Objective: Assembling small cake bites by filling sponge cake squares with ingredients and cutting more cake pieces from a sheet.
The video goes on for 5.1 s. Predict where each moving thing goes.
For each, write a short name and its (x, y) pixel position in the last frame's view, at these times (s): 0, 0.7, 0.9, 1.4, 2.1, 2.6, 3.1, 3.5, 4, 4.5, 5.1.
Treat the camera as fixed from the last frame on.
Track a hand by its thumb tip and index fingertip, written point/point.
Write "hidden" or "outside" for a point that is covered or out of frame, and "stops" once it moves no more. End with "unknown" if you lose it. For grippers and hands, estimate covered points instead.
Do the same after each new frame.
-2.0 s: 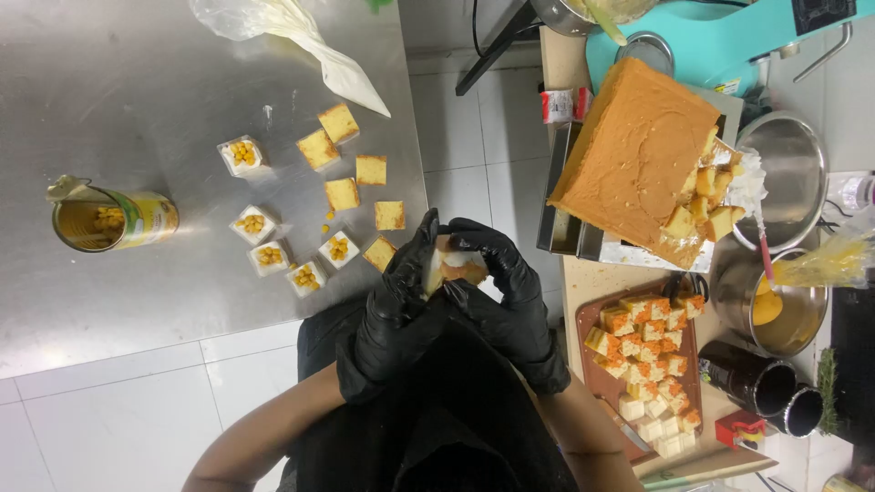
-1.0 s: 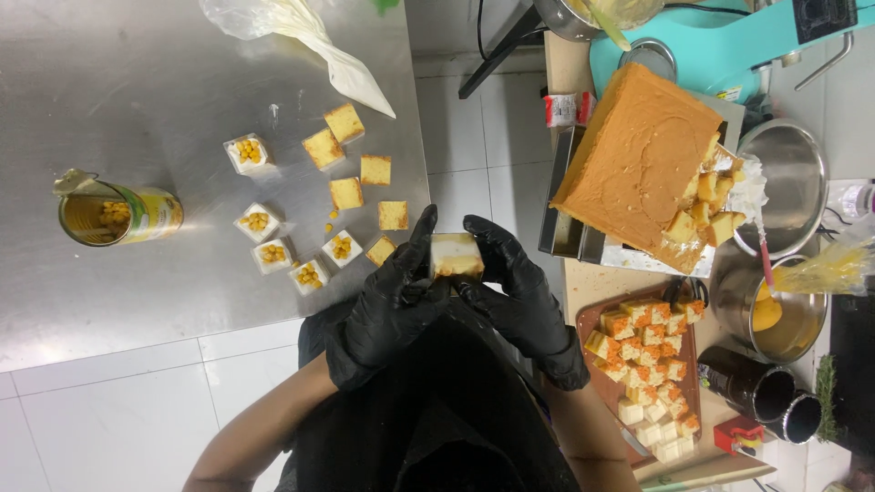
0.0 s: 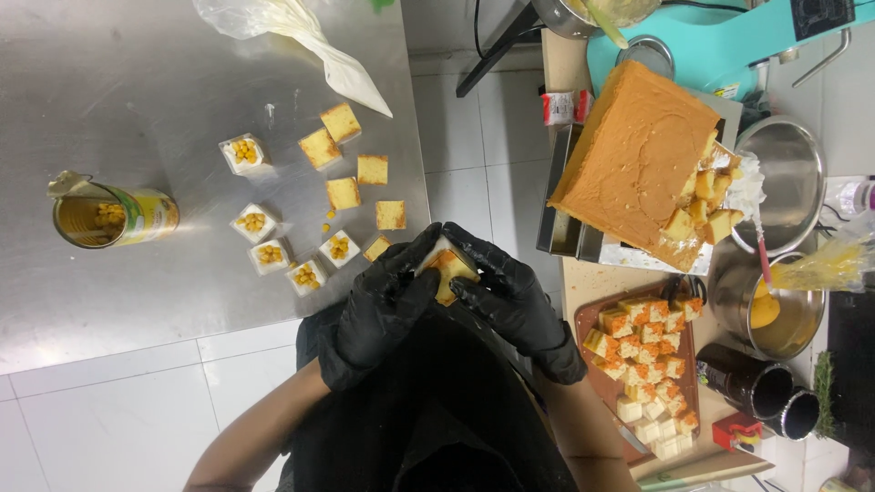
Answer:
cream cup topped with sponge cake: (447, 271) (437, 271) (435, 263) (439, 268) (315, 213) (324, 177) stops
square cup of cream and corn: (339, 247) (339, 247) (339, 247) (339, 247) (339, 247) (339, 247) (351, 242) (384, 236) (447, 268) (451, 265) (471, 249)
sponge cake square: hidden hidden hidden hidden hidden hidden (726, 222) (723, 207) (475, 273) (473, 267) (469, 260)
left hand: (444, 278)/(424, 237) (462, 288)/(430, 235) (427, 273)/(414, 227) (428, 276)/(421, 240) (293, 202)/(287, 183) (275, 197)/(265, 168) (358, 268)/(328, 221) (390, 262)/(377, 212) (456, 302)/(467, 232) (456, 302)/(467, 232) (469, 292)/(471, 221)
right hand: (447, 289)/(456, 242) (444, 262)/(447, 235) (440, 292)/(447, 237) (431, 295)/(434, 230) (523, 254)/(523, 223) (694, 230)/(742, 214) (712, 232)/(738, 219) (720, 217)/(728, 191) (479, 296)/(469, 245) (490, 276)/(480, 239) (487, 296)/(503, 240)

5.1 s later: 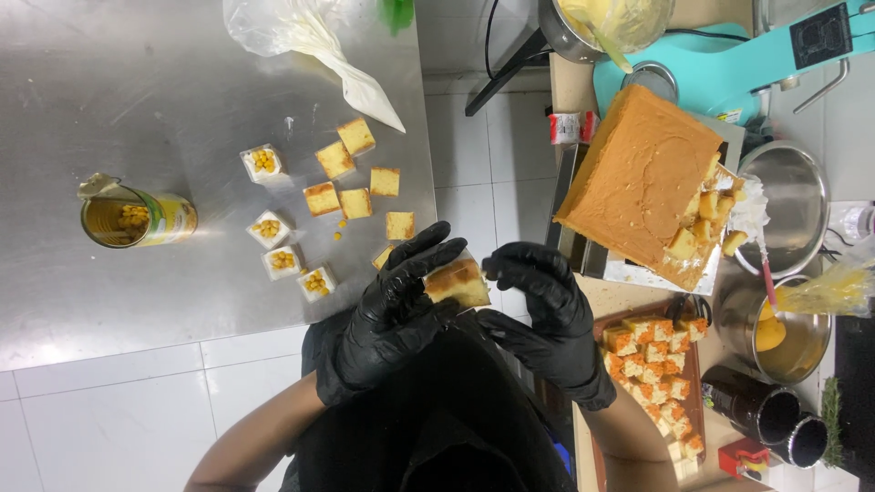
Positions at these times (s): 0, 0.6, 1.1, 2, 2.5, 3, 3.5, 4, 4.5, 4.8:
square cup of cream and corn: (451, 279) (444, 269) (450, 269) (448, 266) (447, 266) (448, 268) (439, 264) (420, 268) (354, 262) (342, 253)
sponge cake square: (458, 284) (447, 278) (452, 278) (448, 274) (448, 274) (449, 267) (440, 263) (420, 265) (354, 261) (342, 251)
left hand: (458, 316)/(459, 247) (451, 311)/(448, 241) (453, 307)/(450, 235) (455, 273)/(446, 232) (449, 296)/(435, 233) (441, 284)/(431, 227) (440, 280)/(424, 227) (427, 288)/(413, 235) (361, 285)/(345, 244) (350, 265)/(329, 230)
right hand: (476, 320)/(491, 265) (447, 302)/(462, 245) (456, 272)/(469, 236) (446, 286)/(456, 232) (467, 282)/(459, 239) (470, 259)/(462, 242) (497, 251)/(478, 238) (432, 272)/(440, 249) (417, 277)/(419, 259) (521, 258)/(517, 236)

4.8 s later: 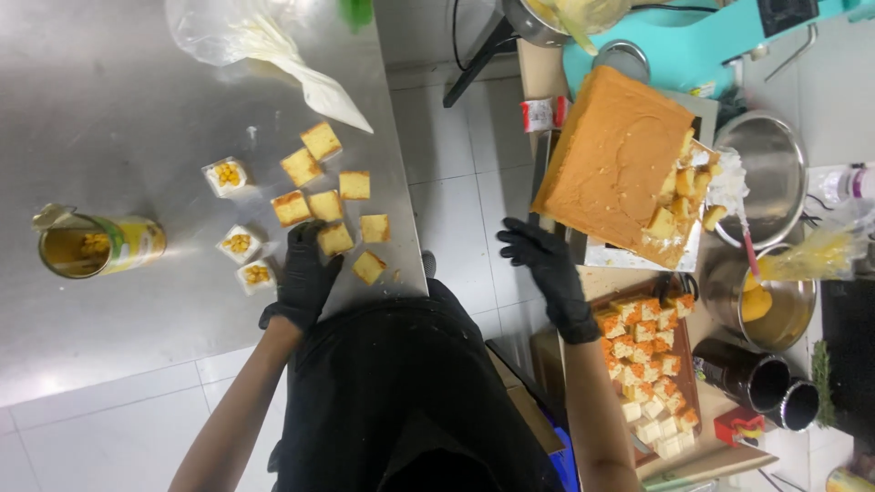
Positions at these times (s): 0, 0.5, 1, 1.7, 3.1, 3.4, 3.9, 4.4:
square cup of cream and corn: (335, 242) (360, 212) stops
sponge cake square: (335, 241) (360, 211) stops
square cup of cream and corn: (309, 275) (309, 275) (317, 249) (319, 251) (362, 252) (379, 234) (395, 237) (401, 246)
sponge cake square: hidden (687, 220) (567, 233) (331, 259) (380, 250) (387, 246) (398, 243) (404, 249)
left hand: (343, 256)/(322, 221) (310, 311)/(273, 260) (332, 271)/(282, 248) (338, 273)/(308, 227) (375, 287)/(364, 218) (387, 293)/(366, 209) (381, 283)/(376, 211) (386, 290)/(387, 208)
right hand: (513, 243)/(509, 221) (672, 219)/(702, 209) (726, 233)/(740, 217) (321, 282)/(305, 231) (393, 264)/(386, 228) (389, 272)/(392, 198) (396, 253)/(398, 201) (393, 259)/(395, 214)

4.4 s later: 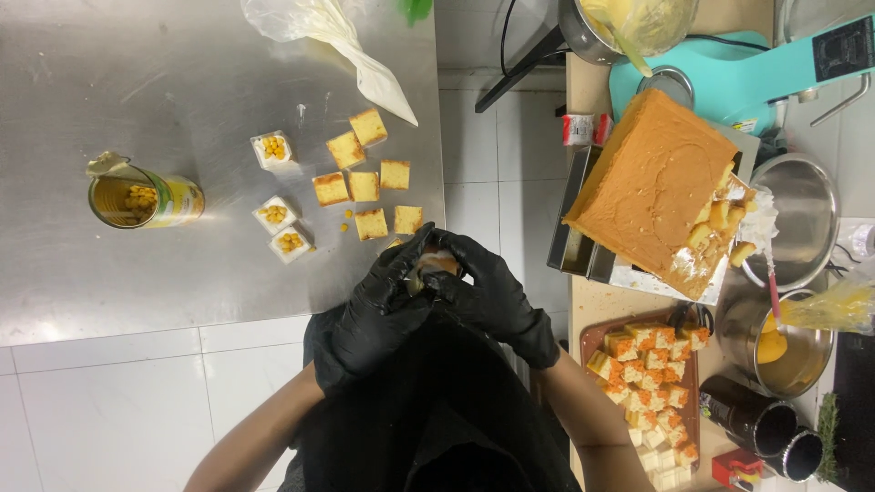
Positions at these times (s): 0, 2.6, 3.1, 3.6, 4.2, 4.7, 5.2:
square cup of cream and corn: (435, 265) (374, 280) stops
sponge cake square: (436, 268) (374, 281) stops
square cup of cream and corn: (290, 243) (290, 243) (339, 254) (389, 259) (443, 308) (462, 325) (466, 300)
sponge cake square: hidden (723, 230) (809, 259) (488, 295) (464, 325) (489, 344) (479, 305)
left hand: (423, 309)/(428, 228) (341, 317)/(328, 301) (362, 274)/(335, 242) (411, 283)/(374, 250) (473, 361)/(450, 282) (487, 384)/(463, 304) (488, 346)/(469, 282)
right hand: (429, 278)/(432, 233) (706, 236)/(740, 212) (808, 271)/(808, 255) (501, 319)/(505, 286) (487, 352)/(470, 317) (494, 360)/(476, 314) (489, 330)/(487, 297)

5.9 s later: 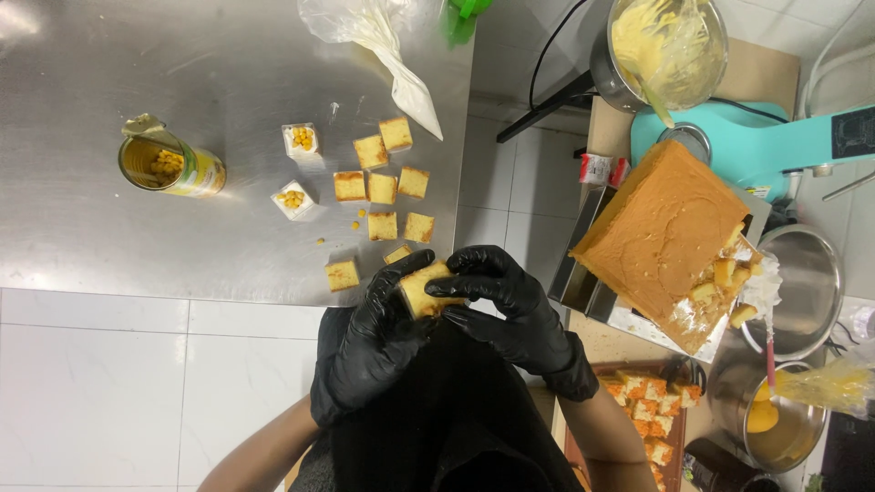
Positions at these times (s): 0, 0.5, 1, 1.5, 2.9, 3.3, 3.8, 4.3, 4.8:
square cup of cream and corn: (424, 291) (425, 279) (432, 281) (430, 276) (426, 273) (405, 290) (265, 312) hidden hidden
sponge cake square: (429, 290) (427, 276) (434, 279) (432, 272) (428, 272) (406, 290) (269, 311) hidden hidden
left hand: (436, 331)/(425, 259) (427, 277)/(427, 250) (434, 316)/(432, 247) (431, 296)/(426, 238) (443, 266)/(428, 237) (403, 316)/(401, 267) (267, 326)/(248, 298) (316, 253)/(334, 244) (650, 292)/(672, 251)
right hand: (450, 321)/(438, 290) (447, 311)/(458, 269) (443, 289)/(455, 264) (437, 295)/(453, 250) (445, 277)/(453, 245) (420, 296)/(421, 267) (421, 369)/(401, 334) (656, 388)/(664, 379) (663, 370)/(663, 370)

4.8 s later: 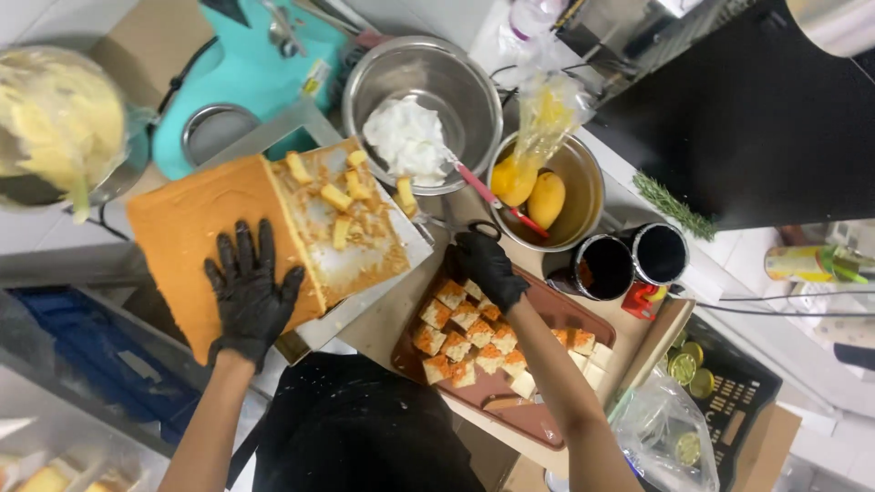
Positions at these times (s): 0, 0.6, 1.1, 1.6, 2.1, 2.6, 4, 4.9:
wooden-handled knife: (520, 402) (520, 402) (541, 405) (430, 318) (278, 226) (283, 224) (293, 265) (314, 336)
left hand: (304, 272)/(270, 225) (292, 264)/(258, 220) (266, 246)/(245, 197) (243, 207)/(229, 173) (254, 197)/(244, 168) (255, 202)/(248, 168) (282, 268)/(250, 206) (282, 260)/(249, 203)
right hand: (450, 244)/(457, 237) (525, 282)/(514, 269) (512, 398)/(502, 401) (423, 384)/(425, 361) (288, 289)/(303, 265) (293, 286)/(307, 246) (305, 333)/(311, 286) (320, 405)/(323, 348)

